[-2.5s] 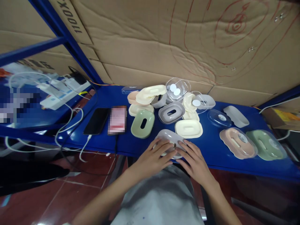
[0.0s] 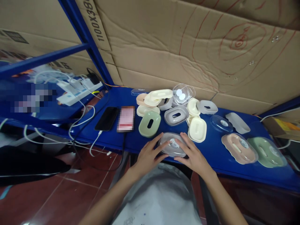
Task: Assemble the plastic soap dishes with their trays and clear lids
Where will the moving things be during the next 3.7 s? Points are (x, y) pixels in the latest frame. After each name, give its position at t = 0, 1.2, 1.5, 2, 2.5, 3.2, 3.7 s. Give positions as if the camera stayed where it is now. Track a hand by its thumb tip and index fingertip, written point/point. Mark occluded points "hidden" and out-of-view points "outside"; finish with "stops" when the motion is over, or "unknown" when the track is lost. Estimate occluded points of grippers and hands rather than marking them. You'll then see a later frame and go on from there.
grey slotted soap tray: (172, 146) (252, 121) (245, 120) stops
clear lid with sticker: (172, 144) (253, 119) (246, 118) stops
green slotted soap tray: (150, 124) (158, 132) (159, 133) (162, 135) (155, 132) (150, 128) (150, 128)
grey slotted soap tray: (238, 123) (238, 123) (238, 123) (216, 117) (183, 139) (174, 142) (182, 141)
cream soap dish base: (197, 129) (197, 129) (197, 129) (197, 129) (197, 129) (195, 136) (184, 141)
left hand: (166, 154)/(169, 141) (156, 143)/(158, 139) (157, 143)/(160, 140) (160, 146)/(161, 143) (154, 142)/(156, 139) (166, 152)/(170, 149) (175, 152)/(178, 149)
right hand: (176, 158)/(175, 141) (248, 121)/(261, 118) (241, 120)/(243, 116) (220, 128)/(220, 120) (183, 153)/(178, 143) (197, 154)/(193, 148) (189, 156)/(190, 143)

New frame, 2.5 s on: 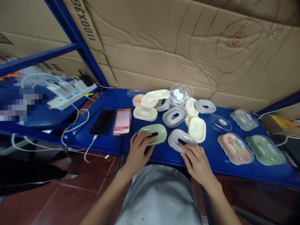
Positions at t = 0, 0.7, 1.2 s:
green slotted soap tray: (153, 134) (147, 131) (147, 131)
grey slotted soap tray: (182, 141) (173, 145) (181, 143)
cream soap dish base: (197, 129) (193, 139) (180, 145)
left hand: (152, 145)/(154, 141) (164, 156)/(168, 152) (174, 155)/(177, 151)
right hand: (183, 155)/(177, 145) (196, 155)/(192, 149) (188, 158)/(188, 144)

